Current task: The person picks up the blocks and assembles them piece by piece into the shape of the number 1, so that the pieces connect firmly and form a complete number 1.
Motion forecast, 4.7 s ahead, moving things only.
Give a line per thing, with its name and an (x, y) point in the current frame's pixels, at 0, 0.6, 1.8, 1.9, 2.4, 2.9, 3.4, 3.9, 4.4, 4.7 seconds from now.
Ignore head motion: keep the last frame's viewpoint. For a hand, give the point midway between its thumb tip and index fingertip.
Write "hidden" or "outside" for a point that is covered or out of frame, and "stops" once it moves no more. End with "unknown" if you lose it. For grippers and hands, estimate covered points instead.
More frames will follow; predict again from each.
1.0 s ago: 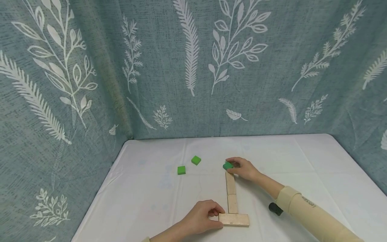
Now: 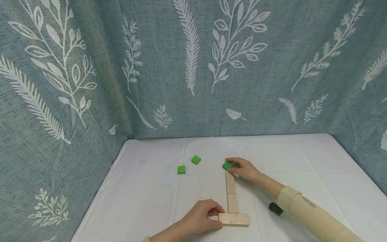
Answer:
left hand: (215, 216) (212, 205) (179, 166) (178, 165) (176, 165) (176, 166) (176, 166) (177, 166) (178, 164) (181, 164)

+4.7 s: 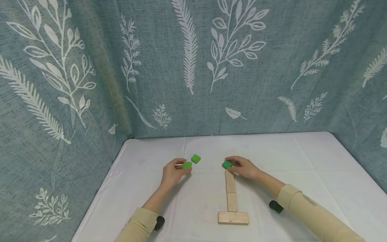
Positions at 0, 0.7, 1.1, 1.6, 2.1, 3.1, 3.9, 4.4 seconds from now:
light green square block: (187, 165) (200, 166) (207, 165) (214, 166) (217, 167) stops
left hand: (181, 163) (193, 163) (201, 163) (208, 164) (212, 165) stops

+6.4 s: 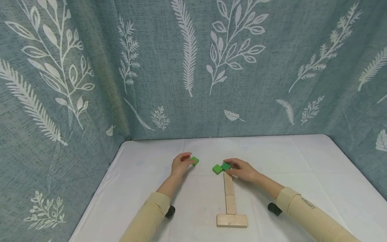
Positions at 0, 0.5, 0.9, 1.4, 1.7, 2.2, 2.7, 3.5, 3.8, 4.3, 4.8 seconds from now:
light green square block: (194, 161) (194, 161) (194, 161) (194, 160) (195, 159) (195, 158) (198, 160) (205, 166) (207, 168) (209, 170) (209, 171)
left hand: (185, 156) (187, 158) (187, 158) (187, 159) (188, 158) (188, 157) (191, 159) (198, 164) (201, 166) (202, 168) (203, 169)

